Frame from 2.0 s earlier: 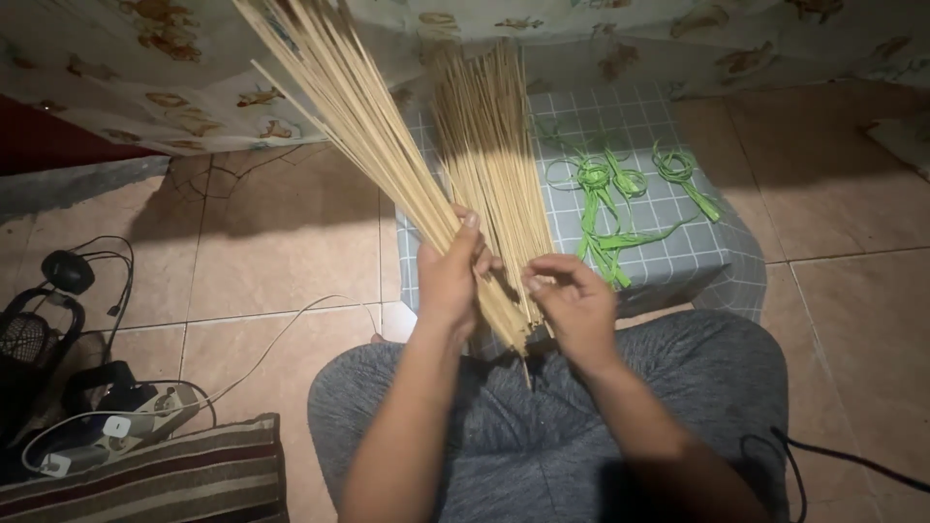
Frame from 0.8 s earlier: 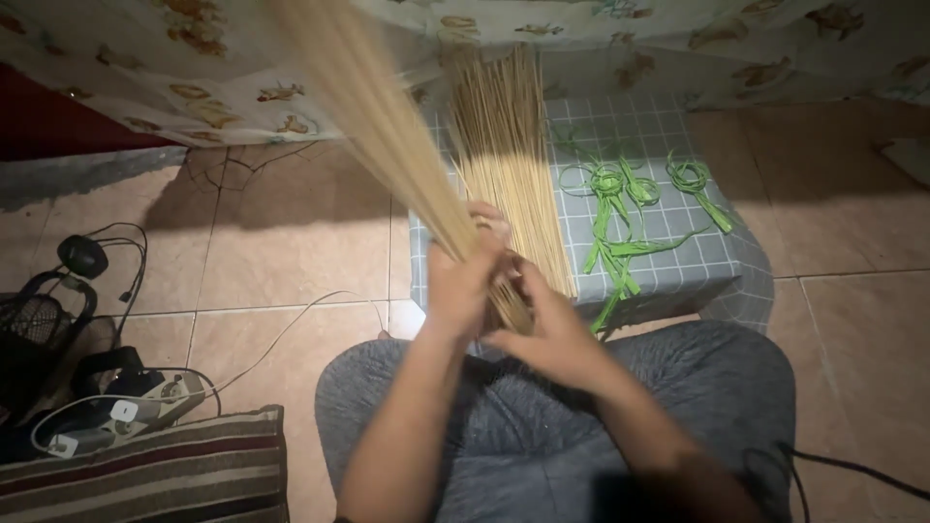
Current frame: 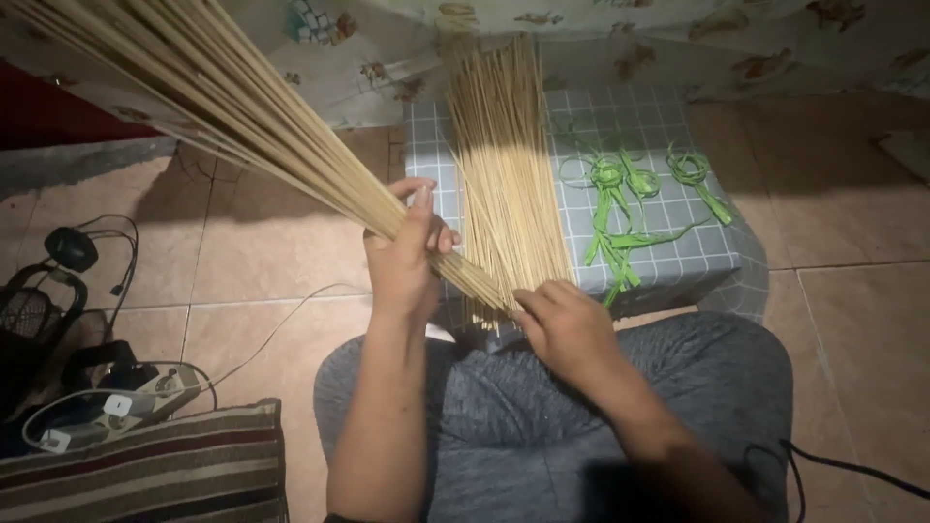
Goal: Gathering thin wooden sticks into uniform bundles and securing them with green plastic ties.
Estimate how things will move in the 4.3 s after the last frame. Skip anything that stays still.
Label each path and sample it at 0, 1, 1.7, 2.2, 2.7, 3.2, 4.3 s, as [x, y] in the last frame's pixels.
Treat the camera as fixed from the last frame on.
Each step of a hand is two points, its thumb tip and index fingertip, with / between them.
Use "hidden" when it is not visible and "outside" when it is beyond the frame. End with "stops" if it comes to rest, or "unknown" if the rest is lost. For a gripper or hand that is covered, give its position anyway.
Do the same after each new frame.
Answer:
bundle of thin wooden sticks: [320, 167] [342, 182] [495, 155] [625, 129] [384, 128] [379, 130] [338, 106]
left hand: [426, 192]/[426, 184] [414, 219]/[433, 206] [546, 249]/[543, 250] [558, 309]/[558, 271] [460, 198]/[467, 195] [440, 183]/[443, 187] [450, 195]/[448, 176]
right hand: [519, 314]/[516, 300] [486, 322]/[495, 266] [601, 222]/[564, 205] [496, 232]/[522, 186] [501, 239]/[556, 121] [569, 265]/[573, 238] [692, 171]/[704, 153]

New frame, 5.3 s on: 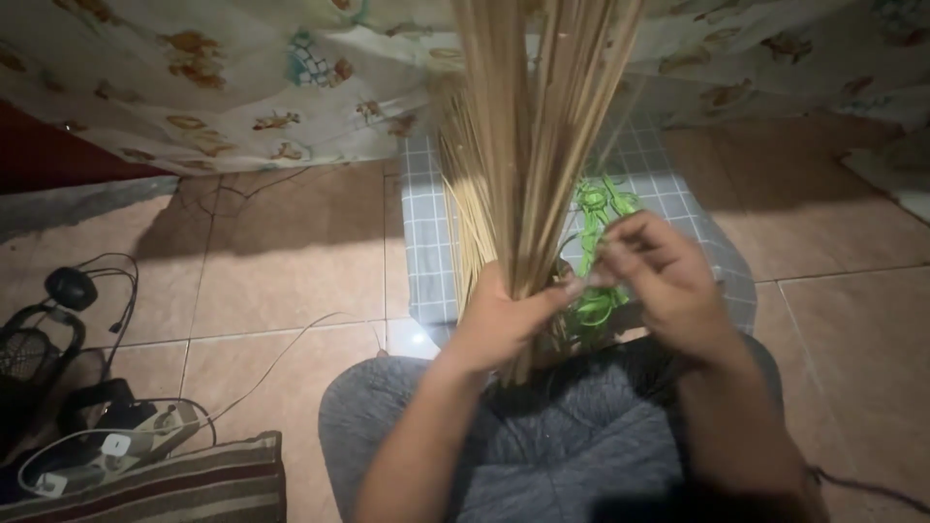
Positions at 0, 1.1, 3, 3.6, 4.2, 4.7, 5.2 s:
bundle of thin wooden sticks: [532, 182] [539, 196] [405, 139] [369, 145] [341, 178] [395, 174] [344, 157]
green plastic tie: [599, 291] [677, 177] [894, 208] [665, 381] [696, 385] [627, 398] [627, 387]
left hand: [581, 288]/[569, 286] [576, 294]/[565, 328] [448, 218]/[445, 225] [439, 200]/[435, 229] [444, 227]/[469, 265] [513, 251]/[508, 279] [429, 203]/[436, 239]
right hand: [614, 246]/[602, 239] [606, 227]/[612, 196] [834, 245]/[806, 239] [861, 360]/[879, 345] [497, 339]/[512, 298] [519, 358]/[520, 334] [566, 280]/[563, 268]

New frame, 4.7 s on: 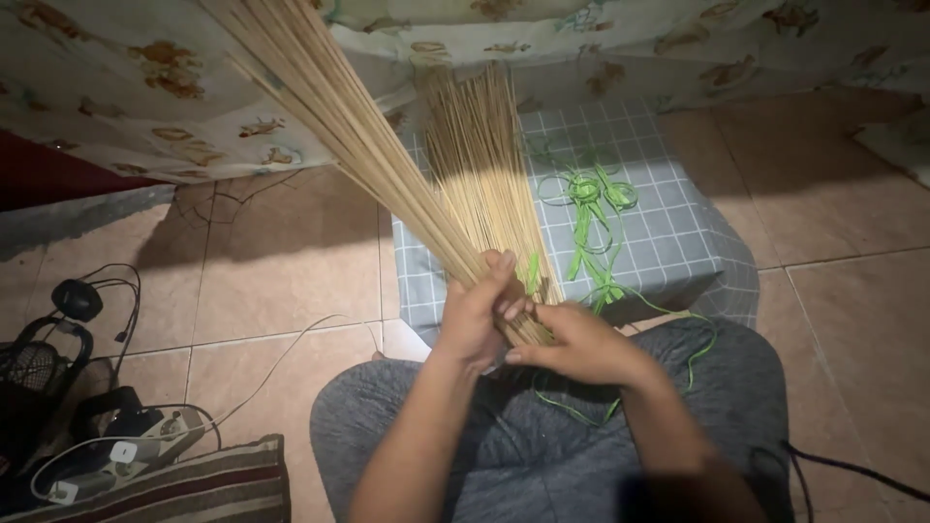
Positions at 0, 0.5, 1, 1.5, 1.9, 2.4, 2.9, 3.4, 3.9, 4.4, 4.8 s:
bundle of thin wooden sticks: [385, 177] [333, 163] [333, 170] [381, 183] [387, 183] [383, 255] [370, 319] [354, 344] [378, 373] [340, 363] [254, 332]
green plastic tie: [618, 404] [621, 392] [616, 396] [615, 407] [618, 411] [618, 417] [639, 367] [620, 304] [563, 337] [550, 293] [549, 319]
left hand: [505, 252]/[502, 280] [421, 206]/[430, 241] [435, 204]/[453, 250] [502, 234]/[545, 258] [519, 250]/[526, 251] [505, 319]/[518, 304] [525, 354]/[509, 336] [503, 369]/[493, 350] [554, 405]/[536, 366] [523, 304]/[517, 292] [479, 281]/[466, 285]
right hand: [518, 358]/[520, 334] [565, 278]/[562, 266] [598, 255]/[579, 261] [503, 336]/[532, 307] [520, 331]/[542, 296] [553, 354]/[568, 309] [629, 289]/[619, 306] [624, 287]/[616, 280] [573, 334]/[564, 340] [580, 362]/[570, 342] [656, 398]/[626, 381]

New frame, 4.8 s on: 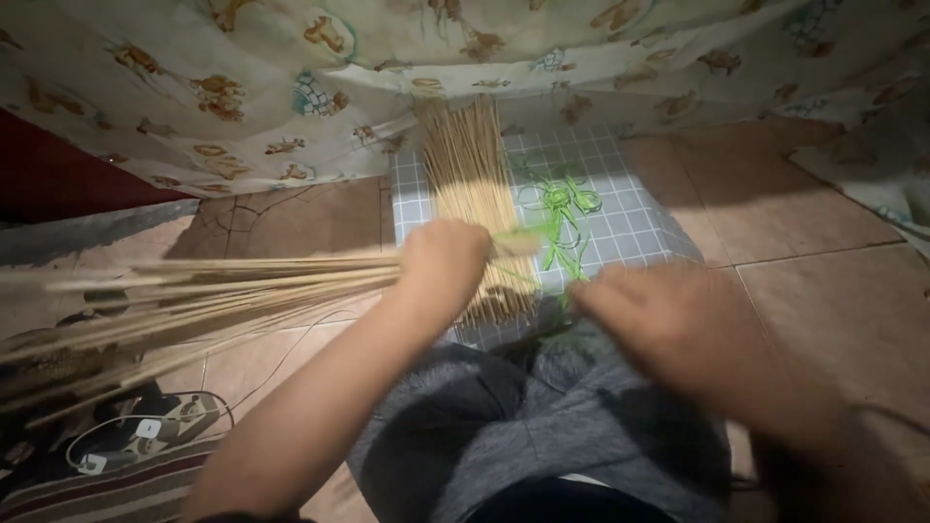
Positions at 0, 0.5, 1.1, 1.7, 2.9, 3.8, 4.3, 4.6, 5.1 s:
bundle of thin wooden sticks: [291, 288] [347, 336] [364, 347] [323, 333] [301, 326] [348, 329] [370, 347] [394, 366] [417, 383]
green plastic tie: [523, 269] [479, 263] [521, 303] [552, 309] [519, 296] [510, 315] [521, 294] [539, 330] [561, 361]
left hand: [470, 252]/[460, 257] [468, 284]/[468, 285] [489, 308]/[489, 298] [503, 295]/[494, 300] [466, 293]/[469, 298] [491, 302]/[488, 303] [490, 300]/[482, 295] [518, 339]/[515, 336] [553, 377]/[528, 371]
right hand: [597, 305]/[575, 294] [528, 302]/[515, 297] [529, 301]/[526, 303] [582, 244]/[569, 229] [559, 356]/[539, 340] [550, 301]/[551, 313] [551, 361]/[559, 369] [565, 300]/[546, 295] [571, 324]/[565, 333]

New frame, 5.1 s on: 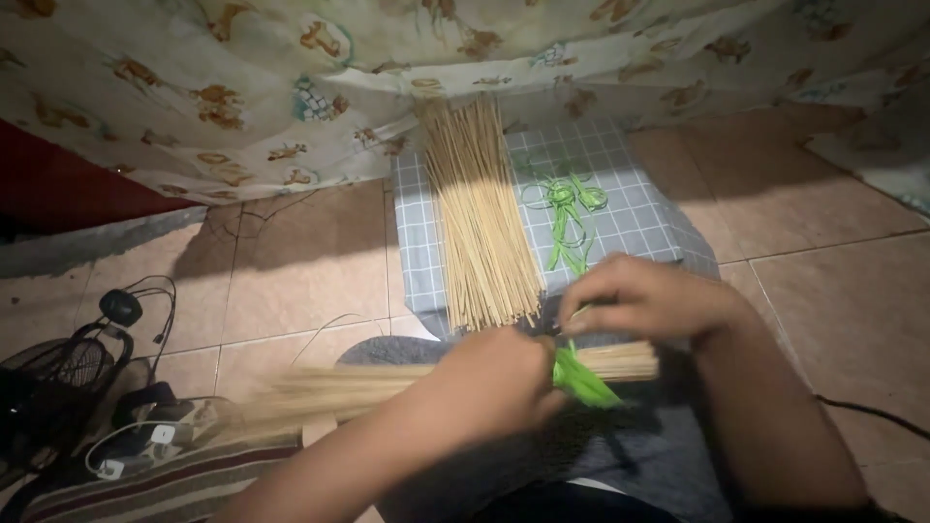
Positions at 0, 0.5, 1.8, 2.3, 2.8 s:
bundle of thin wooden sticks: [418, 389] [490, 412] [514, 371] [513, 364] [510, 358]
green plastic tie: [567, 366] [537, 302] [540, 262] [544, 259] [545, 254]
left hand: [558, 383]/[532, 376] [514, 274]/[543, 321] [519, 267]/[535, 246] [539, 268]/[535, 263] [544, 265]/[540, 253]
right hand: [576, 328]/[570, 336] [563, 315]/[570, 336] [548, 262]/[539, 252] [540, 259]/[562, 232] [542, 266]/[571, 200]

